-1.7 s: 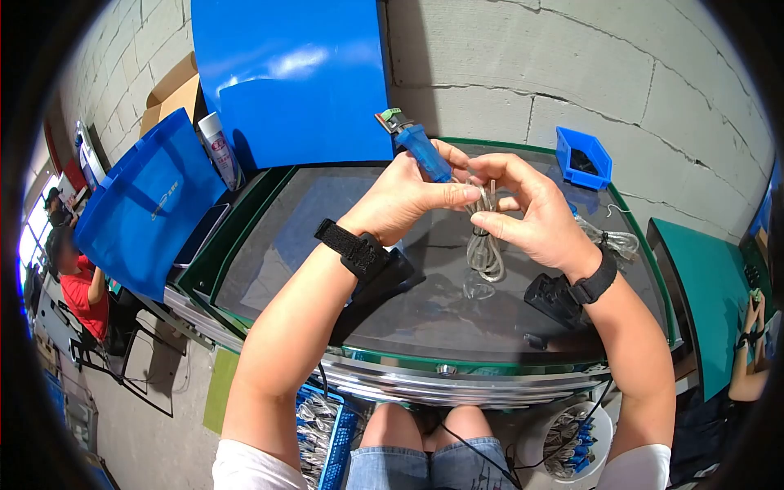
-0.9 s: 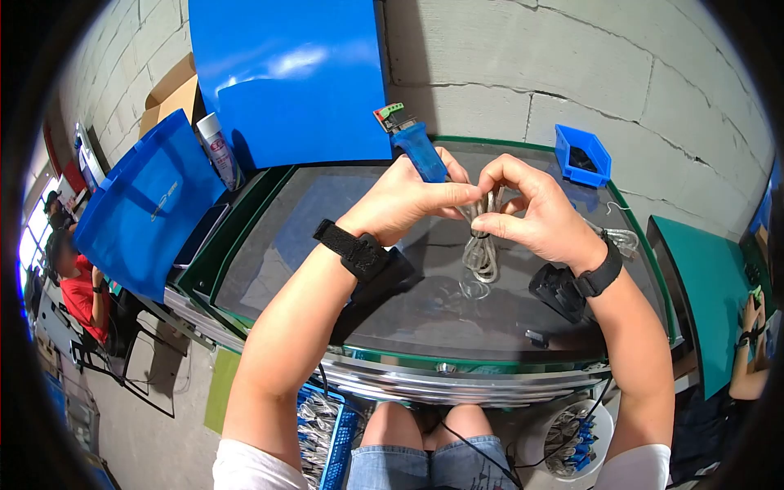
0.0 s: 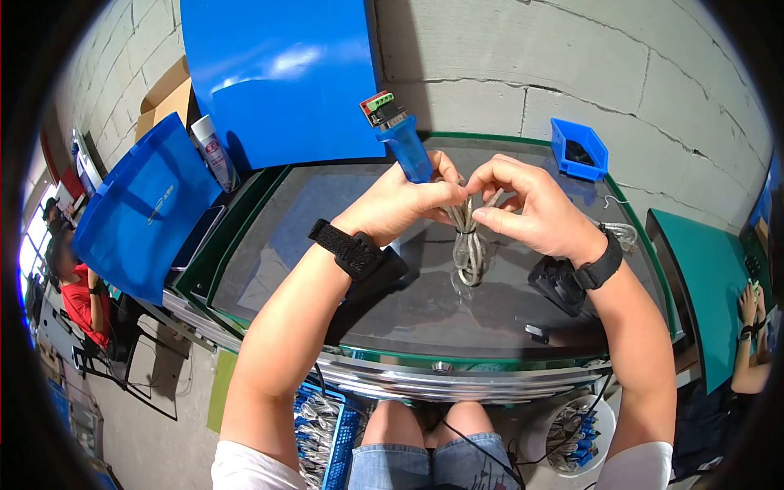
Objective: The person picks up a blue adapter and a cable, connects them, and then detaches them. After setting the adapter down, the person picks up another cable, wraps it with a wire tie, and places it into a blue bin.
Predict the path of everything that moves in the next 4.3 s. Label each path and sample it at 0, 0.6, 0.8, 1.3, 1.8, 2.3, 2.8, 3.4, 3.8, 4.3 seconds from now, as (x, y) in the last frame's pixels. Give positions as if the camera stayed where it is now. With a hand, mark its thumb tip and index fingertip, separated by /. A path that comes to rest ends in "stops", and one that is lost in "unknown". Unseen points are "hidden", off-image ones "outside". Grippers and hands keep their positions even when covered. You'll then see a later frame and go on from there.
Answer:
coiled silver cable with blue adapter: (461, 211) (455, 200) (455, 201) (446, 193) (439, 191) (426, 171) stops
left hand: (467, 191)/(455, 188) (471, 224)/(467, 180) (465, 219)/(463, 177) (464, 217)/(460, 173) (462, 217)/(459, 175) (445, 163)/(429, 153) (444, 173)/(433, 149) (448, 178)/(436, 159) stops
right hand: (478, 216)/(476, 192) (482, 191)/(476, 187) (489, 185)/(478, 181) (490, 172)/(483, 173) (486, 188)/(486, 182) (463, 234)/(471, 186) (480, 193)/(460, 177) (480, 198)/(467, 185) (482, 196)/(465, 196) (482, 196)/(472, 201)

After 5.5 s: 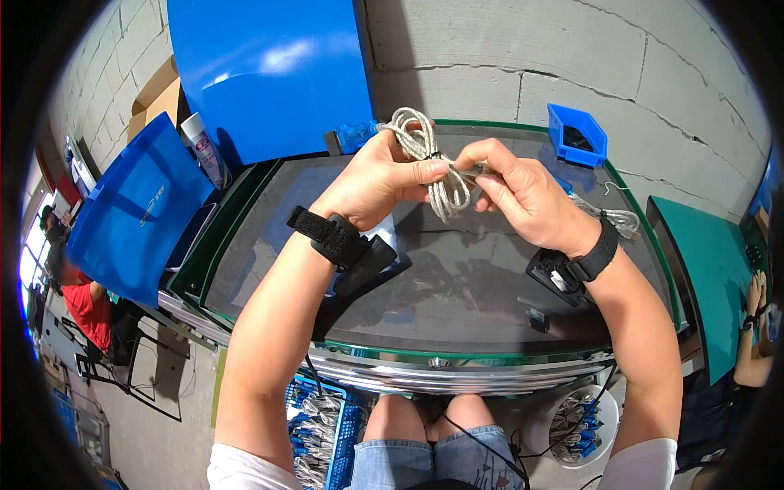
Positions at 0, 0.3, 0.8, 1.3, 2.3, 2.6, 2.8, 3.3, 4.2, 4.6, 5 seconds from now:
coiled silver cable with blue adapter: (428, 151) (427, 153) (426, 153) (430, 154) (430, 152) (430, 153) (435, 155) (424, 156) (410, 164) (417, 169) (246, 330)
left hand: (451, 164)/(433, 129) (448, 167)/(435, 130) (448, 166)/(436, 132) (459, 172)/(442, 136) (450, 171)/(435, 129) (450, 172)/(435, 127) (458, 167)/(442, 144) (436, 140)/(437, 146) (430, 152)/(431, 146) (438, 155)/(437, 148) (270, 336)/(266, 287)
right hand: (476, 185)/(465, 173) (469, 210)/(464, 193) (476, 188)/(467, 170) (471, 200)/(463, 170) (483, 202)/(462, 171) (478, 205)/(465, 172) (474, 202)/(463, 170) (476, 194)/(465, 174) (466, 236)/(449, 193) (497, 195)/(494, 170) (538, 199)/(535, 167)

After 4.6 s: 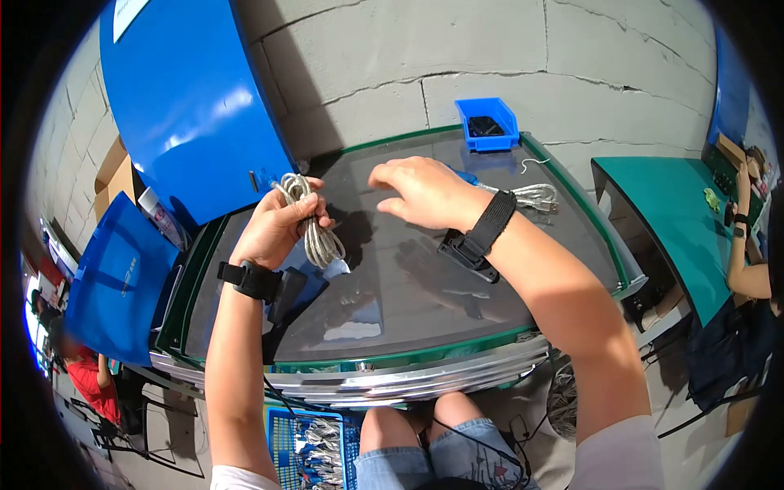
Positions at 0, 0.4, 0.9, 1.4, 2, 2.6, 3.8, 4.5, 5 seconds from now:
coiled silver cable with blue adapter: (304, 208) (199, 356) (269, 480) (308, 482) hidden hidden hidden hidden hidden
coiled silver cable with blue adapter: (519, 196) (519, 196) (519, 196) (519, 196) (472, 183) (428, 185) (387, 215) (375, 219) (377, 220)
small green terminal block board: (441, 173) (441, 173) (441, 173) (441, 173) (435, 184) (375, 187) (359, 179) (376, 220) (377, 226)
left hand: (314, 193)/(321, 184) (213, 356)/(209, 324) (277, 477)/(275, 477) (315, 480)/(315, 483) (218, 414)/(214, 410) (347, 194)/(347, 174) (329, 183)/(333, 195) (342, 220)/(351, 203) (345, 228)/(351, 209)
right hand: (384, 209)/(378, 187) (439, 199)/(431, 169) (461, 196)/(438, 168) (472, 190)/(468, 163) (479, 189)/(467, 157) (433, 196)/(414, 171) (373, 188)/(361, 205) (383, 233)/(363, 211) (380, 235)/(364, 215)

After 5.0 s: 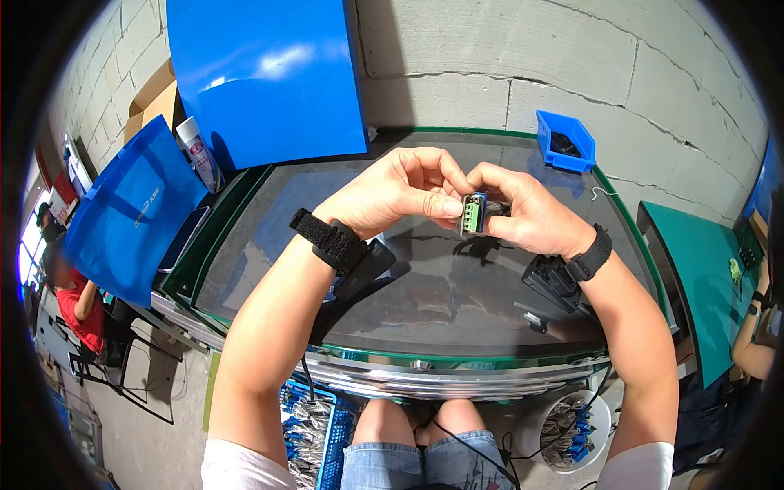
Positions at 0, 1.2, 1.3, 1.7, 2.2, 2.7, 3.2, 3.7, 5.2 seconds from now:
coiled silver cable with blue adapter: (491, 211) (490, 200) (491, 194) (485, 192) (481, 192) (481, 194) (486, 189) (482, 188) (505, 177)
small green terminal block board: (472, 216) (467, 200) (462, 194) (444, 183) (439, 183) (438, 187) (440, 179) (437, 177) (437, 164)
left hand: (459, 210)/(463, 190) (460, 199)/(463, 178) (463, 195)/(463, 173) (454, 184)/(446, 171) (449, 182)/(442, 174) (448, 178)/(442, 181) (454, 178)/(449, 172) (452, 179)/(445, 174) (438, 161)/(441, 151)
right hand: (480, 227)/(469, 201) (485, 215)/(469, 190) (487, 210)/(469, 184) (475, 206)/(467, 179) (471, 208)/(467, 183) (472, 211)/(469, 191) (477, 204)/(476, 174) (473, 202)/(470, 175) (493, 192)/(489, 168)

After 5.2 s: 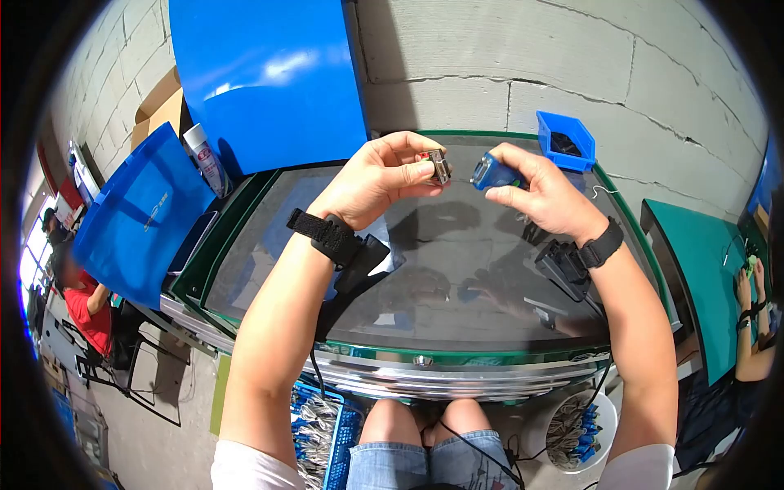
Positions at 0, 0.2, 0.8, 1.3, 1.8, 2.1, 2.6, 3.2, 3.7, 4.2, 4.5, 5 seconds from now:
coiled silver cable with blue adapter: (502, 178) (494, 190) (490, 196) (487, 199) (483, 209) (484, 207) (476, 193) (486, 173) (482, 198) (466, 196) (461, 194) (464, 201)
small green terminal block board: (436, 167) (446, 178) (449, 181) (447, 186) (447, 195) (448, 191) (432, 166) (406, 146) (399, 127) (377, 131) (370, 133) (369, 134)
left hand: (436, 163)/(439, 153) (440, 176)/(448, 159) (449, 185)/(453, 164) (453, 195)/(446, 178) (453, 207)/(447, 187) (456, 204)/(447, 186) (451, 175)/(444, 169) (416, 136)/(421, 140) (400, 115)/(424, 122) (445, 170)/(442, 160) (459, 179)/(447, 161) (455, 175)/(448, 168)
right hand: (490, 192)/(487, 169) (480, 210)/(471, 189) (475, 216)/(468, 195) (474, 218)/(464, 196) (472, 227)/(470, 207) (472, 227)/(474, 211) (462, 218)/(463, 184) (493, 197)/(484, 171) (481, 180)/(471, 163) (471, 191)/(460, 151) (461, 197)/(455, 152) (462, 200)/(463, 158)

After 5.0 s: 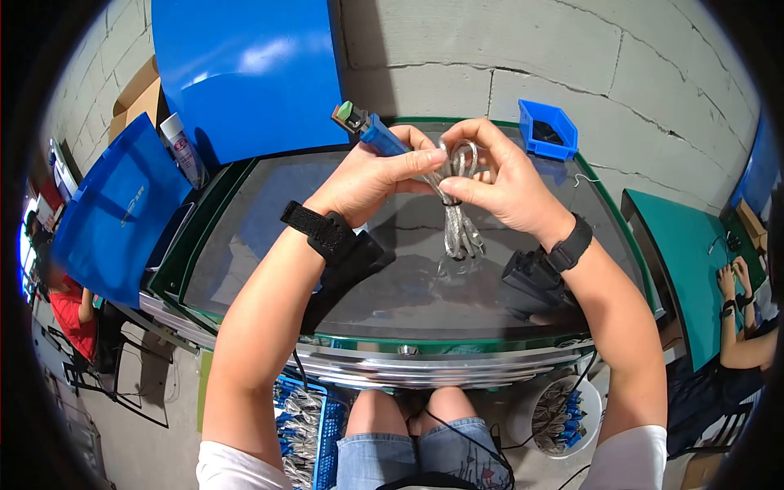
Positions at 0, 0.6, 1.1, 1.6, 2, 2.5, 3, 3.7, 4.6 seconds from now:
coiled silver cable with blue adapter: (447, 186) (447, 188) (442, 186) (443, 189) (446, 192) (448, 194) (445, 182) (447, 188) (428, 154)
small green terminal block board: (350, 118) (345, 120) (352, 111) (347, 117) (344, 121) (344, 123) (351, 123) (352, 125) (318, 102)
left hand: (439, 159)/(431, 153) (432, 156)/(428, 158) (438, 162)/(427, 152) (437, 162)/(432, 150) (439, 163)/(435, 149) (445, 173)/(440, 152) (449, 185)/(444, 144) (456, 206)/(456, 170) (441, 160)/(436, 139)
right hand: (445, 185)/(447, 143) (457, 175)/(458, 147) (448, 184)/(443, 149) (458, 186)/(451, 159) (462, 185)/(461, 155) (472, 184)/(457, 169) (454, 185)/(456, 156) (443, 184)/(457, 157) (477, 135)/(468, 127)

